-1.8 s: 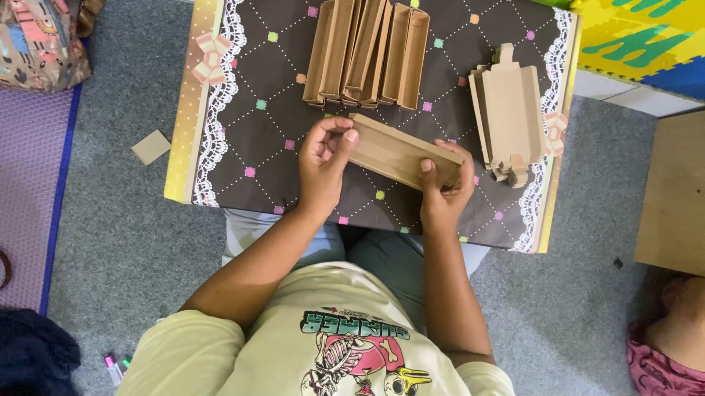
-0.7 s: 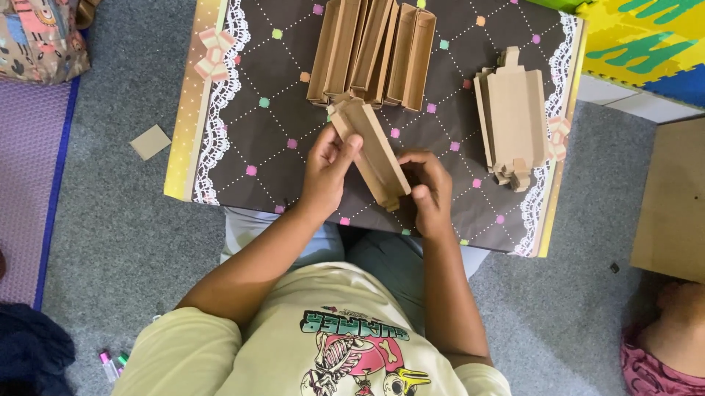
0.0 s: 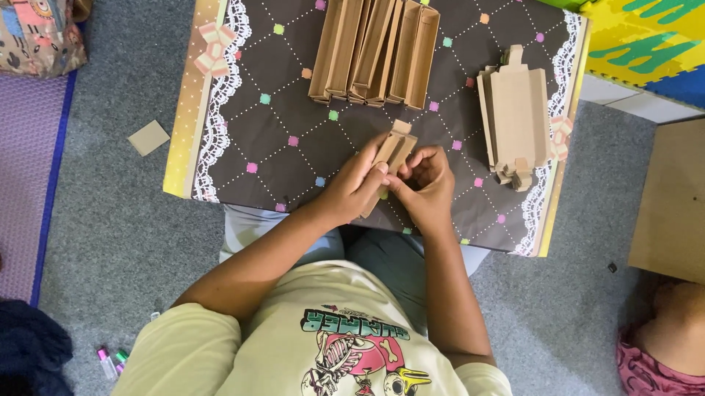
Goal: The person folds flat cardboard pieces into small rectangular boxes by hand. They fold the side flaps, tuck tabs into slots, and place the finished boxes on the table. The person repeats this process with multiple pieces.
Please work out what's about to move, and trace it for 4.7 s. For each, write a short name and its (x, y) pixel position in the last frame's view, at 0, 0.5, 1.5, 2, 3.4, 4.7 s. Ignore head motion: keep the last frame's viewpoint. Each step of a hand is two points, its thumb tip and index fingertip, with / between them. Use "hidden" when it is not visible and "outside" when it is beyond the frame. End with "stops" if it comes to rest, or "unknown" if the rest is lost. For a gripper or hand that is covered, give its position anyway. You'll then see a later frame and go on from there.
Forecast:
brown cardboard box piece: (388, 165) (390, 171) (406, 166) (420, 176) (356, 143) (348, 140)
left hand: (383, 165)/(398, 133) (390, 164)/(406, 135) (384, 190)/(418, 139) (383, 202)/(428, 158) (341, 126)/(369, 107) (327, 120)/(364, 115)
right hand: (383, 177)/(413, 164) (384, 177)/(413, 146) (430, 157)/(441, 146) (460, 155)/(467, 153) (352, 196)/(353, 171) (353, 195)/(351, 183)

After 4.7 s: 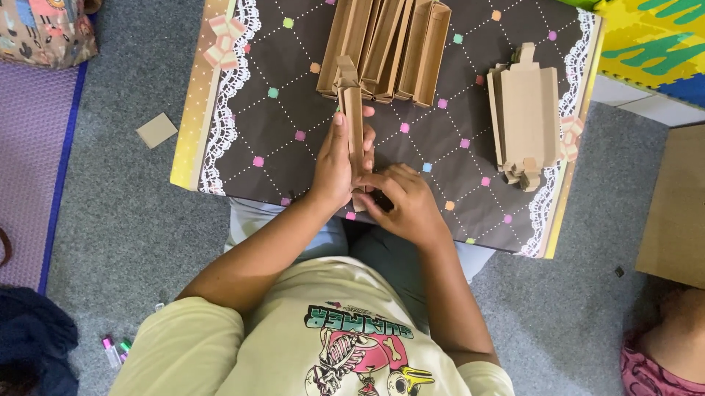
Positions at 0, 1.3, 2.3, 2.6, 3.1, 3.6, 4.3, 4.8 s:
brown cardboard box piece: (354, 136) (361, 132) (343, 126) (342, 125) (338, 130) (350, 134) (360, 133) (405, 144)
left hand: (334, 116)/(371, 112) (367, 150)/(374, 109) (316, 112)/(360, 105) (317, 113)/(359, 104) (311, 120)/(347, 107) (330, 123)/(360, 112) (349, 125)/(378, 108) (404, 170)/(414, 150)
right hand: (358, 192)/(356, 180) (359, 189)/(368, 182) (361, 181)/(363, 186) (358, 178)/(365, 187) (360, 176)/(361, 179) (357, 182)/(361, 181) (352, 193)/(360, 180) (410, 165)/(412, 145)

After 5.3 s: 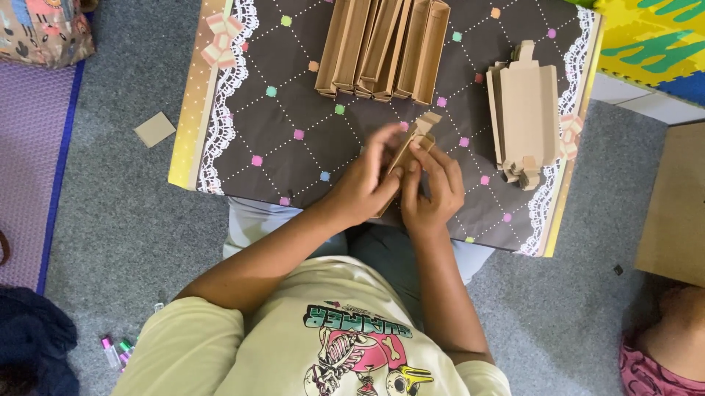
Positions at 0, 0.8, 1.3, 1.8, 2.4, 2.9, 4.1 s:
brown cardboard box piece: (403, 165) (390, 179) (375, 189) (372, 195) (369, 194) (369, 198) (368, 141)
left hand: (399, 169)/(402, 123) (393, 163)/(402, 136) (389, 166)/(394, 149) (391, 157)/(399, 150) (386, 149)/(396, 143) (393, 153)/(400, 147) (329, 129)/(372, 117)
right hand: (414, 156)/(412, 144) (410, 164)/(422, 141) (402, 164)/(402, 153) (403, 166)/(408, 146) (397, 165)/(404, 157) (403, 156)/(407, 158) (394, 160)/(402, 158)

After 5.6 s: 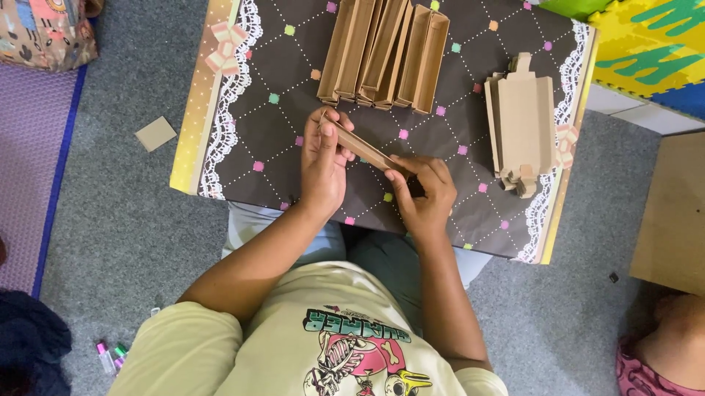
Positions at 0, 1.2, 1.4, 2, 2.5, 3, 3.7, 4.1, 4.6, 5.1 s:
brown cardboard box piece: (366, 150) (366, 147) (365, 148) (372, 149) (372, 143) (377, 143) (349, 152) (344, 157) (433, 113) (434, 47)
left hand: (326, 125)/(335, 117) (325, 125)/(327, 108) (326, 126)/(332, 106) (353, 133)/(359, 130) (376, 144)/(382, 135) (360, 135)/(370, 123) (315, 122)/(321, 101) (314, 118)/(327, 102) (364, 154)/(400, 142) (356, 143)/(391, 142)
right hand: (388, 169)/(394, 159) (389, 168)/(396, 158) (388, 169)/(395, 159) (390, 167)/(400, 160) (393, 165)/(404, 157) (396, 161)/(406, 152) (361, 205)/(368, 179) (356, 204)/(360, 202) (402, 172)/(410, 173) (410, 107)/(421, 111)

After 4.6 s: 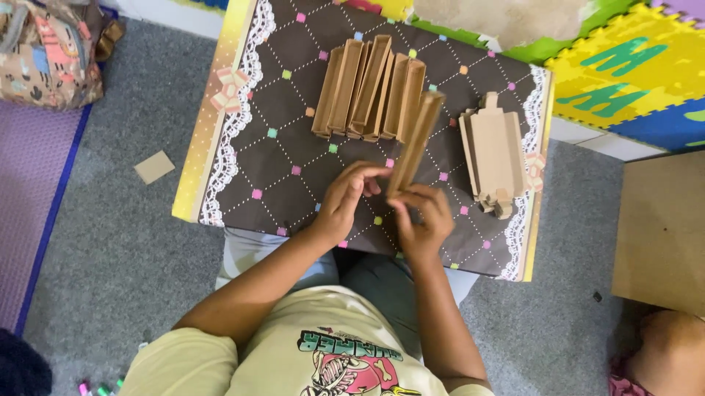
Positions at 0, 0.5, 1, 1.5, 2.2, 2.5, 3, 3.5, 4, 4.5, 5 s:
brown cardboard box piece: (415, 144) (413, 90) (401, 91) stops
brown cardboard box piece: (497, 154) (497, 154) (497, 154) (497, 154) (501, 149) (501, 149) (506, 145) (364, 212) stops
left hand: (356, 180)/(388, 170) (348, 170)/(380, 169) (348, 171)/(377, 171) (346, 171)/(376, 169) (350, 168)/(378, 166) (350, 168)/(378, 166) (344, 172)/(372, 165) (357, 246)/(361, 222) (359, 246)/(364, 223) (361, 228)/(360, 223) (357, 229)/(369, 190)
right hand: (390, 196)/(398, 197) (395, 139)/(405, 143) (392, 136)/(397, 134) (447, 149)/(460, 128) (486, 168)/(489, 160) (487, 170)/(491, 169) (516, 173)/(516, 181) (376, 242)/(379, 237) (380, 251)/(400, 216) (409, 228)/(421, 214) (368, 224)/(376, 188)

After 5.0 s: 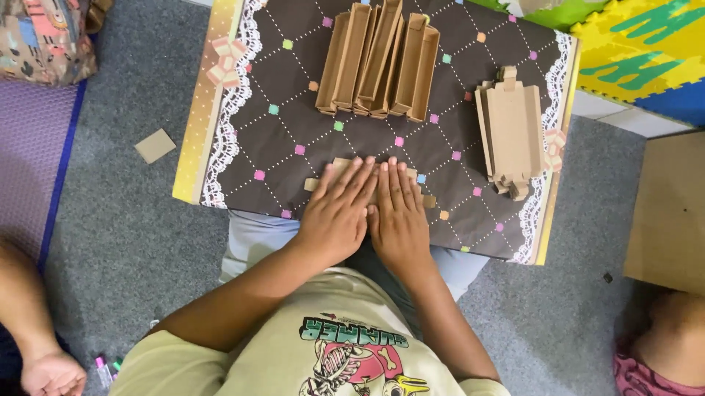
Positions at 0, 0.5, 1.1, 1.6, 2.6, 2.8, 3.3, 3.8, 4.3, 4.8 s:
brown cardboard box piece: (370, 190) (373, 211) (380, 188) (380, 186) (375, 186) (371, 188) (373, 181) (369, 178) (369, 181) (369, 174)
left hand: (363, 212)/(376, 171) (345, 244)/(361, 184) (348, 187)/(355, 134) (371, 220)/(369, 164) (346, 180)/(363, 161) (355, 223)/(364, 176) (359, 202)/(362, 181) (353, 204)/(357, 198) (359, 223)/(363, 200) (356, 187)/(357, 187)
right hand: (374, 207)/(383, 168) (382, 246)/(391, 195) (399, 177)/(426, 146) (392, 203)/(410, 164) (407, 187)/(417, 185) (374, 227)/(382, 188) (393, 202)/(410, 193) (390, 199)/(383, 196) (383, 211)/(381, 204) (378, 188)/(382, 186)

